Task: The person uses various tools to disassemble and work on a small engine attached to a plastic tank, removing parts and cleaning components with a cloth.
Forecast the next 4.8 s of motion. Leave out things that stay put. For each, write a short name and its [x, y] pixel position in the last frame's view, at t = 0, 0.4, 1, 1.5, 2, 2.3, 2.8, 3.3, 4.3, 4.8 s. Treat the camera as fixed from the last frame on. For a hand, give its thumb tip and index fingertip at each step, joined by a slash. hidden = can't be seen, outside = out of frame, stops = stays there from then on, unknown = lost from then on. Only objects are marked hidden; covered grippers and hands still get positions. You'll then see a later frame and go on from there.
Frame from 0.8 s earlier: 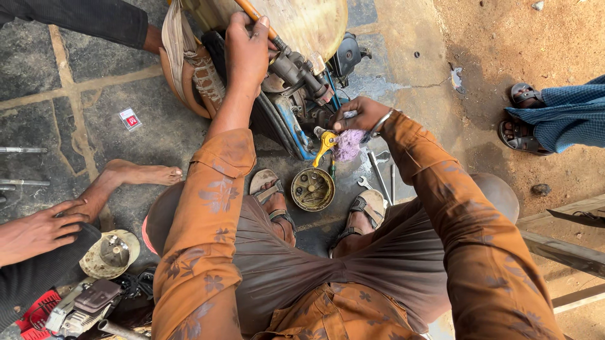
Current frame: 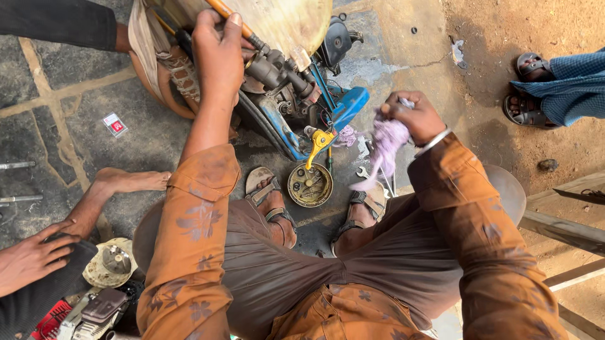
purple cloth: [388, 140] [359, 136] [403, 197] [403, 197] [403, 197] [403, 197] [403, 197] [403, 197] hidden hidden
orange pipe with metal pump fitting: [257, 45] [255, 50] [262, 47] [267, 48] [270, 40] [273, 37] [274, 43] [271, 36] [257, 73] [257, 73]
left hand: [236, 18]/[236, 21] [236, 15]/[233, 20] [239, 17]/[236, 25] [240, 26]/[236, 32] [243, 22]/[236, 27] [244, 22]/[237, 24] [244, 23]/[238, 27] [247, 19]/[238, 22] [222, 131]/[199, 112] unknown
right hand: [381, 115]/[385, 120] [347, 148]/[347, 128] [376, 137]/[383, 138] [303, 122]/[294, 119] [304, 121]/[305, 118] [294, 125]/[296, 118] [301, 125]/[301, 121] [321, 131]/[309, 117] [529, 221]/[519, 235] outside

